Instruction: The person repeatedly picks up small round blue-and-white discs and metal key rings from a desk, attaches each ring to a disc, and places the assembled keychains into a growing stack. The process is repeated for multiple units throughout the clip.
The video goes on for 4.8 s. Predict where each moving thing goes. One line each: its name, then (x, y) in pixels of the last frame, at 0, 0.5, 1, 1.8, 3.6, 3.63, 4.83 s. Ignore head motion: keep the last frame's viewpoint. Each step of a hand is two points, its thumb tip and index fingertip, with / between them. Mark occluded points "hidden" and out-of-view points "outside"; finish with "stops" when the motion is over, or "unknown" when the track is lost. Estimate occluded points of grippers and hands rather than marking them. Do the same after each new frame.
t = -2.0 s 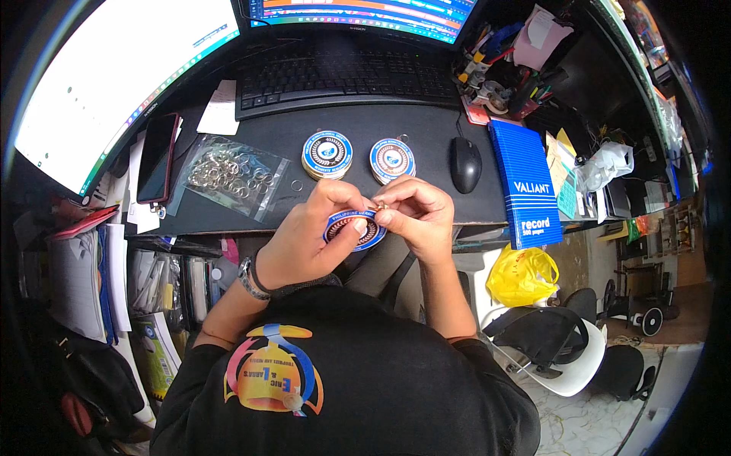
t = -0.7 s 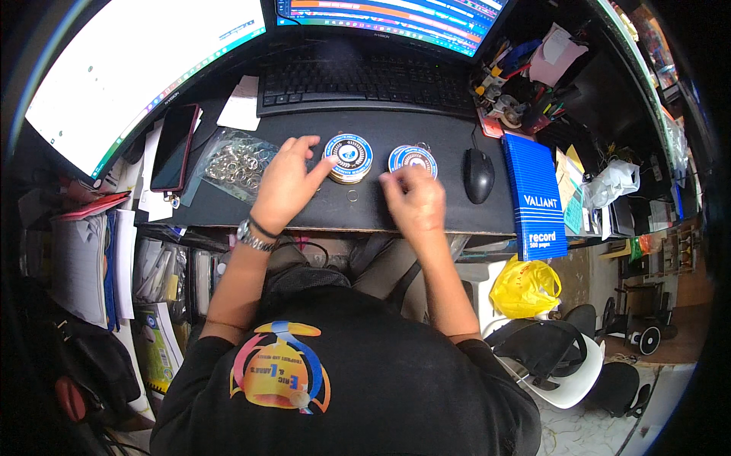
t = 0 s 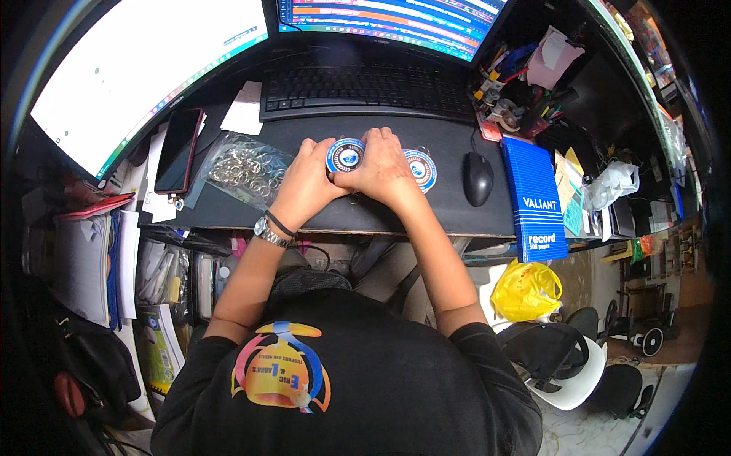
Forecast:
round blue-and-white disc: (346, 156) (338, 164) (313, 169) (344, 193) (348, 209) (348, 209) (351, 217)
metal key ring: (353, 199) (353, 199) (353, 201) (365, 185) (377, 188) (377, 188) (387, 202)
left hand: (348, 186)/(333, 140) (332, 164)/(332, 155) (312, 158)/(311, 135) (360, 195)/(357, 189) (358, 209)/(342, 195) (358, 210)/(341, 196) (362, 220)/(346, 200)
right hand: (340, 177)/(368, 141) (353, 158)/(355, 154) (358, 199)/(360, 194) (367, 189)/(375, 185) (386, 190)/(389, 186) (385, 191)/(389, 186) (385, 214)/(379, 192)

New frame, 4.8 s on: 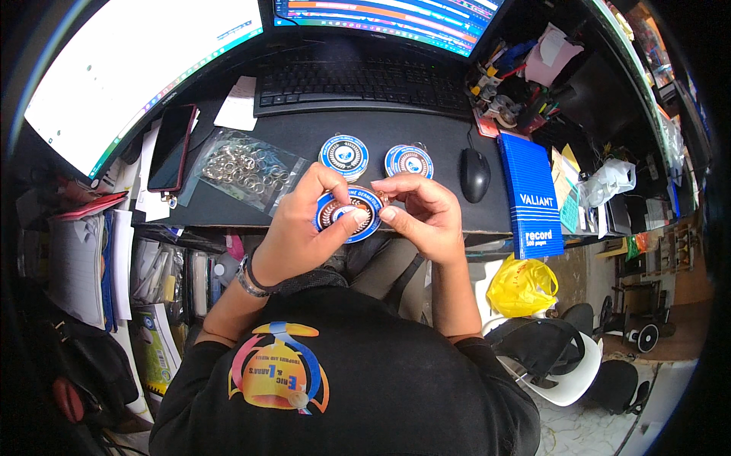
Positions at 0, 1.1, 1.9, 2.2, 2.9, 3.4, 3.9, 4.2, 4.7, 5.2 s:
round blue-and-white disc: (348, 214) (354, 222) (359, 230) (358, 228) (415, 162) stops
round blue-and-white disc: (344, 156) (344, 156) (344, 156) (344, 156) (344, 156) (344, 156) (336, 156) (333, 155) (274, 153) (264, 166)
metal key ring: (385, 199) (395, 209) (392, 213) (386, 213) (437, 149) hidden hidden hidden hidden hidden
left hand: (359, 218)/(342, 198) (365, 226)/(342, 207) (366, 241)/(350, 226) (366, 236)/(355, 221) (339, 182)/(319, 136) (307, 168)/(293, 145) (307, 159)/(307, 150) (310, 160)/(314, 153) (269, 143)/(282, 137) (277, 155)/(279, 134)
right hand: (383, 211)/(376, 188) (388, 229)/(386, 194) (385, 232)/(393, 207) (382, 232)/(390, 210) (431, 154)/(433, 147) (332, 175)/(359, 137) (332, 173)/(362, 136) (332, 172)/(359, 134) (310, 177)/(324, 142) (327, 189)/(326, 183)

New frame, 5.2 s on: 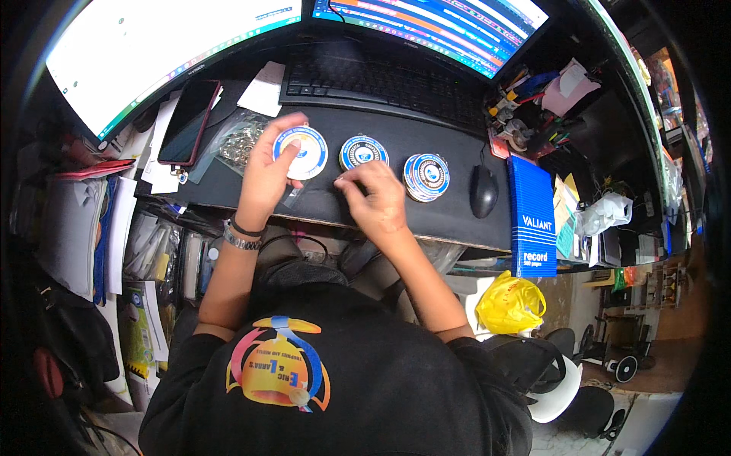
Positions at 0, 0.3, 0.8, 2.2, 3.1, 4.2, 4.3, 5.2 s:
round blue-and-white disc: (300, 153) (348, 175) (369, 176) (382, 197) (381, 202) (390, 216) (390, 219) (395, 228)
metal key ring: (338, 182) (375, 167) (381, 173) (395, 174) (396, 179) (406, 201) (407, 203) (412, 213)
left hand: (301, 145)/(305, 124) (356, 179)/(361, 167) (371, 182)/(367, 175) (372, 198)/(366, 184) (373, 203)/(361, 193) (374, 220)/(371, 205) (377, 225)/(372, 211) (383, 235)/(375, 222)
right hand: (344, 186)/(344, 180) (375, 171)/(380, 163) (379, 180)/(387, 171) (396, 173)/(405, 171) (395, 184)/(406, 178) (396, 218)/(400, 192) (396, 222)/(400, 194) (403, 228)/(410, 202)

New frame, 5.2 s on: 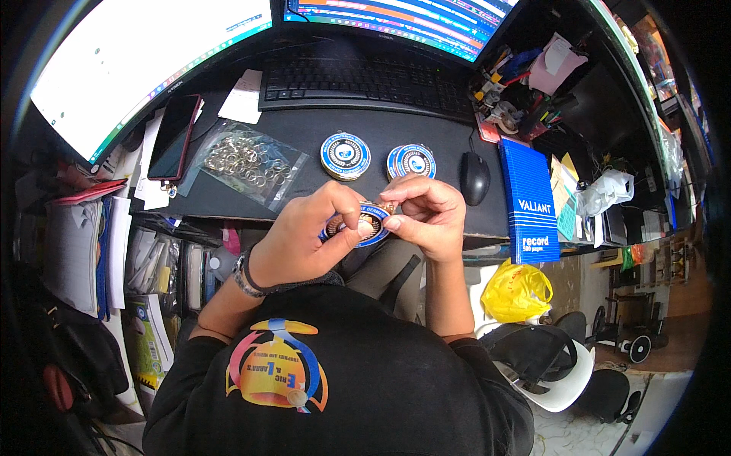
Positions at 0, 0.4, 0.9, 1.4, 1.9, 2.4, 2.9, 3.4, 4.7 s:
round blue-and-white disc: (358, 223) (361, 223) (413, 166) (409, 160) stops
round blue-and-white disc: (345, 154) (345, 154) (345, 154) (345, 154) (345, 154) (345, 154) (348, 150) (359, 166) (353, 183)
metal key ring: (388, 206) (387, 205) (437, 151) hidden hidden hidden hidden hidden hidden
metal key ring: hidden hidden hidden hidden hidden (335, 174) (387, 153) (380, 160) (375, 173)
left hand: (362, 231)/(351, 218) (365, 231)/(353, 222) (331, 173)/(322, 147) (264, 163)/(272, 147) (266, 154)/(273, 144) (327, 163)/(318, 137) (351, 162)/(336, 128) (353, 168)/(363, 159) (367, 182)/(360, 176)
right hand: (383, 223)/(387, 196) (381, 220)/(388, 197) (433, 154)/(435, 146) (332, 165)/(331, 158) (291, 181)/(290, 172) (333, 179)/(336, 176) (399, 153)/(386, 145) (384, 159)/(382, 150) (375, 176)/(384, 171)

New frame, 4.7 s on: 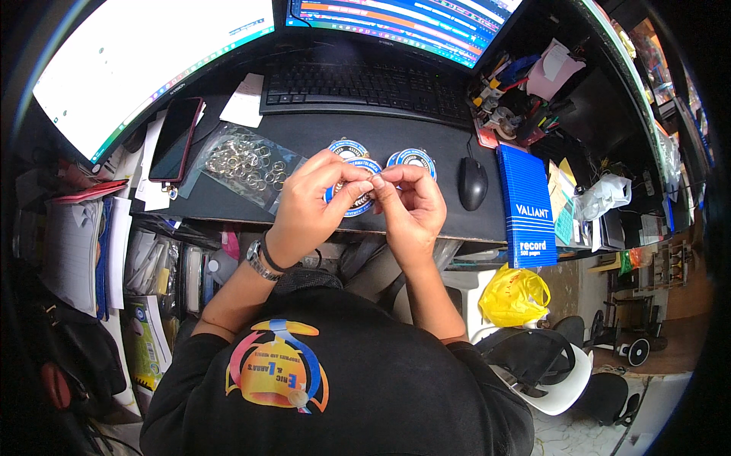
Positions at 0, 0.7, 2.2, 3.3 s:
left hand: (367, 186)/(360, 180) (361, 189)/(358, 179) (360, 197)/(354, 182) (360, 203)/(357, 192)
right hand: (375, 180)/(384, 176) (379, 180)/(387, 180) (387, 177)/(394, 173) (395, 185)/(394, 185)

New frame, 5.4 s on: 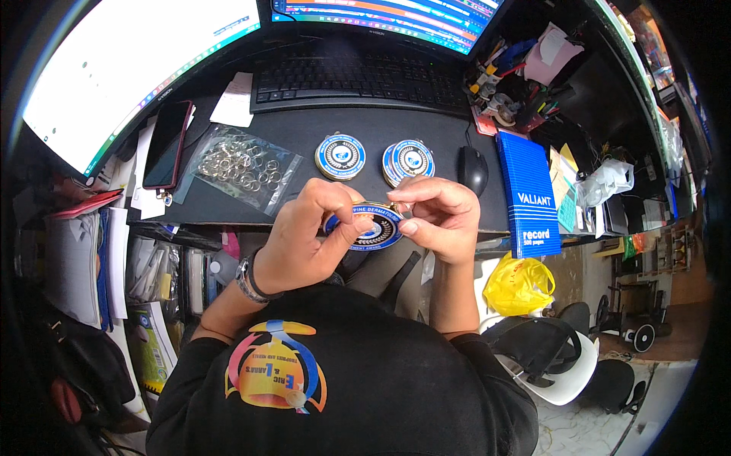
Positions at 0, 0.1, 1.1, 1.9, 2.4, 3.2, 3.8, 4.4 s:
round blue-and-white disc: (367, 226) (367, 226) (365, 222) (369, 203) (407, 153) (403, 157) (408, 161) (408, 161)
metal key ring: (403, 209) (403, 209) (399, 205) (388, 176) (414, 130) (411, 134) stops
left hand: (368, 227)/(348, 210) (368, 229)/(348, 211) (370, 229)/(352, 214) (370, 202)/(353, 180) (301, 167)/(292, 140) (300, 168)/(294, 145) (246, 164)/(251, 154) (277, 148)/(283, 143)
right hand: (397, 230)/(396, 197) (397, 229)/(397, 197) (396, 217)/(394, 188) (386, 199)/(388, 178) (418, 138)/(422, 135) (385, 170)/(393, 147) (284, 179)/(290, 174) (281, 178)/(285, 173)

